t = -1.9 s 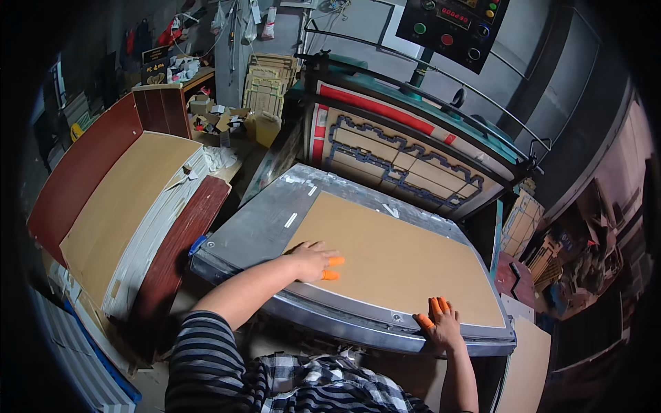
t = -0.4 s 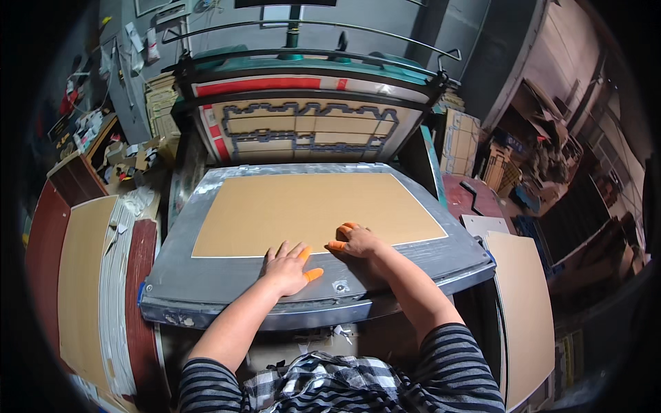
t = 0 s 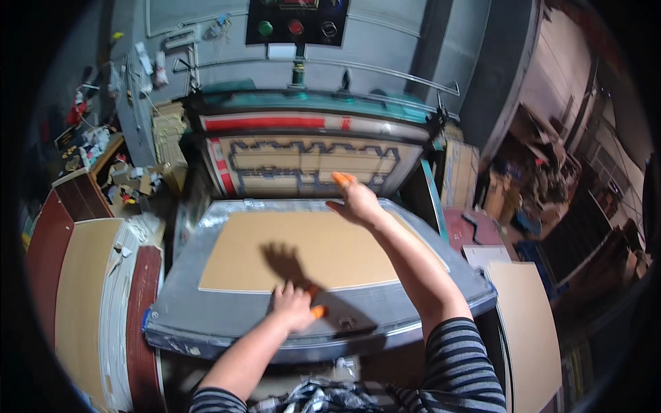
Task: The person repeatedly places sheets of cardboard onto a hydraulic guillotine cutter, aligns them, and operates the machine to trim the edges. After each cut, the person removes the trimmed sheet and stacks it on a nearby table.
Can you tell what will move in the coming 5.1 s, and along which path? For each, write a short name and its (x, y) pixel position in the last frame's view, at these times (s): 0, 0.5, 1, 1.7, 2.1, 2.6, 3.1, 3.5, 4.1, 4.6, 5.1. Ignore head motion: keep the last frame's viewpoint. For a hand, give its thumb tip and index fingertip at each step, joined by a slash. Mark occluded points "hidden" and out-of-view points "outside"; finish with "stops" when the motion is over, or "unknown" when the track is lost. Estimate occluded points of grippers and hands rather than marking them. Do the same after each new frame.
brown cardboard sheet: (315, 250) (315, 250) (315, 250) hidden hidden hidden (320, 262) (329, 296) (70, 278) (73, 326) (80, 306)
left hand: (325, 310)/(308, 287) (333, 309)/(317, 286) (304, 231)/(304, 224) (337, 331)/(335, 321) (327, 333)/(312, 332) (286, 311)/(268, 290) (244, 310)/(220, 288) (221, 358)/(220, 347) unknown
right hand: (329, 204)/(334, 172) (333, 56)/(340, 29) (389, 229)/(388, 169) (416, 286)/(418, 270) (424, 231)/(418, 212) (438, 244)/(441, 219) (388, 308)/(391, 291) (435, 327)/(435, 316) (202, 309)/(181, 292) (128, 342)/(122, 332) (287, 386)/(285, 381)

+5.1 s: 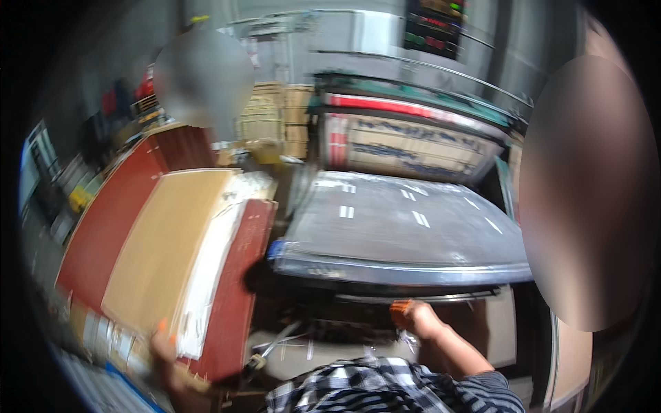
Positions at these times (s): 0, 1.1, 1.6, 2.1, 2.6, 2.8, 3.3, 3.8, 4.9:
brown cardboard sheet: (571, 356) (586, 301) (517, 185) (447, 219) (427, 208) (427, 207) (432, 209) (425, 204) hidden
left hand: (173, 333)/(168, 322) (371, 227)/(377, 209) (433, 223)/(436, 203) (384, 256)/(370, 239) (374, 236)/(354, 223) (371, 230)/(352, 223) (428, 252)/(414, 230) (431, 258)/(416, 241) (428, 131)/(421, 126)
right hand: (398, 319)/(397, 314) (578, 310)/(580, 314) (541, 249)/(541, 239) (474, 266)/(476, 249) (449, 243)/(455, 232) (448, 242)/(452, 233) (444, 243)/(450, 233) (449, 113)/(459, 85) (566, 243)/(572, 224)

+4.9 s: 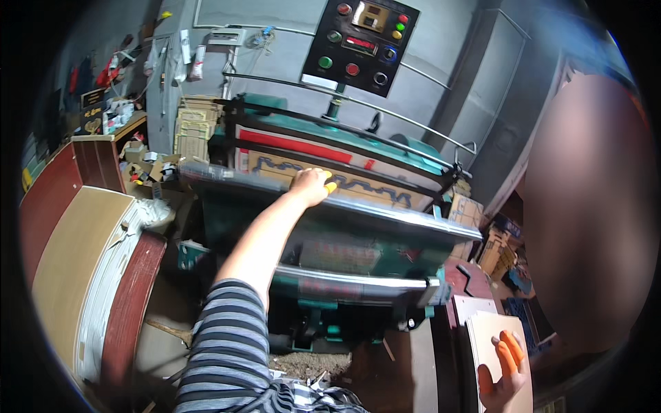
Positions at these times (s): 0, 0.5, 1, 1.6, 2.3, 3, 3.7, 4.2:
brown cardboard sheet: hidden hidden hidden (328, 270) (268, 310) (58, 272) (72, 263) (72, 263)
brown cardboard sheet: (501, 356) (501, 356) (501, 356) (501, 356) (501, 356) (501, 356) (501, 356) (504, 384)
left hand: (333, 184)/(327, 177) (339, 330)/(338, 325) (324, 319)/(322, 307) (263, 260)/(251, 234) (167, 331)/(170, 319) unknown
right hand: (488, 359)/(501, 341) (436, 347)/(444, 339) (406, 352)/(413, 343) (430, 379)/(437, 371) (328, 359)/(323, 342) (95, 294)/(87, 274) (318, 369)/(319, 358) (469, 404)/(495, 401)

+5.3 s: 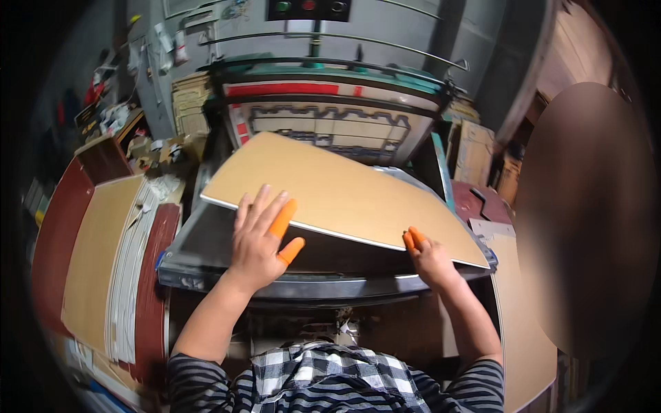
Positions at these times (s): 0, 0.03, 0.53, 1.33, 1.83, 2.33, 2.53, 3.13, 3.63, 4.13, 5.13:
brown cardboard sheet: (346, 196) (334, 204) (316, 225) (312, 201) (322, 201) (319, 200) (315, 199) (316, 202) (315, 195) stops
left hand: (297, 241)/(288, 205) (294, 244)/(284, 210) (283, 260)/(276, 240) (307, 253)/(295, 231) (305, 259)/(291, 236) (294, 247)/(282, 223) (289, 246)/(278, 226) (325, 253)/(315, 232) (325, 256)/(316, 234) (324, 256)/(316, 237) (302, 250)/(296, 240)
right hand: (413, 251)/(414, 238) (400, 253)/(403, 240) (366, 279)/(381, 255) (337, 244)/(353, 231) (362, 234)/(377, 224) (361, 234)/(377, 219) (366, 236)/(381, 220) (366, 237)/(379, 227) (338, 59)/(348, 34) (332, 45)/(335, 26) (405, 292)/(413, 280)

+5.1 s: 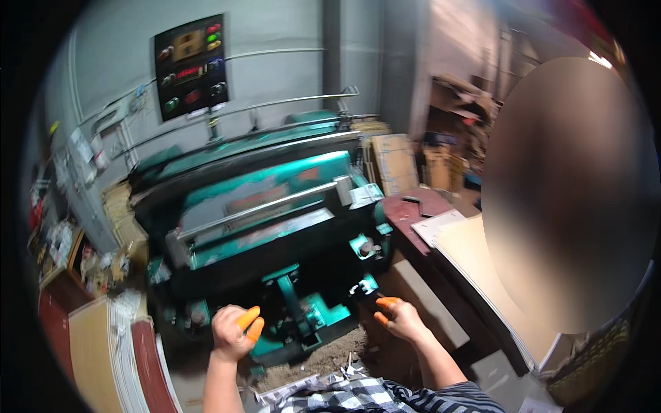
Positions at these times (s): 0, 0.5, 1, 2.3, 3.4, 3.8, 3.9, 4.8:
brown cardboard sheet: (258, 267) (258, 267) (258, 267) hidden (96, 382) stops
brown cardboard sheet: (496, 284) (496, 284) (496, 284) (496, 284) (496, 284) (502, 268) (497, 265) (327, 218)
left hand: (263, 319)/(255, 313) (210, 322)/(197, 311) (223, 253)/(209, 235) unknown
right hand: (377, 316)/(379, 302) (365, 310)/(363, 296) (406, 314)/(407, 301) (150, 363)/(120, 350) (396, 306)/(404, 289) (488, 309)/(504, 295) (489, 306)/(501, 297) (416, 257)/(409, 240)

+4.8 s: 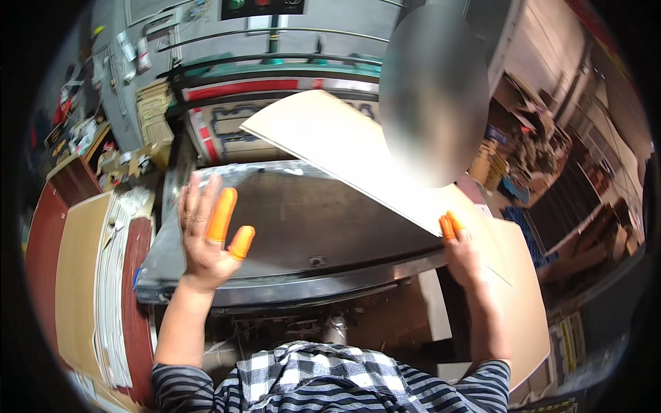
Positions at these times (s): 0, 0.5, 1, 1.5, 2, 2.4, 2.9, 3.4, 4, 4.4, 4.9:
brown cardboard sheet: (377, 165) (273, 214) (272, 198) (286, 197) (265, 184) (265, 184) (265, 184) hidden hidden hidden (298, 203)
left hand: (244, 225)/(230, 188) (237, 261)/(226, 246) (234, 247)/(222, 233) (270, 250)/(263, 231) (276, 253)/(265, 232) (278, 254)/(267, 234) (273, 204)/(269, 196) (299, 203)/(297, 195) (230, 227)/(221, 215) (240, 124)/(233, 99) (242, 242)/(226, 227)
right hand: (444, 240)/(445, 220) (343, 258)/(348, 239) (323, 238)/(334, 221) (316, 242)/(329, 223) (319, 100)/(327, 70) (301, 29)/(305, 4) (297, 77)/(285, 31) (415, 229)/(421, 200) (345, 241)/(350, 222) (417, 273)/(422, 261) (418, 286)/(423, 275)

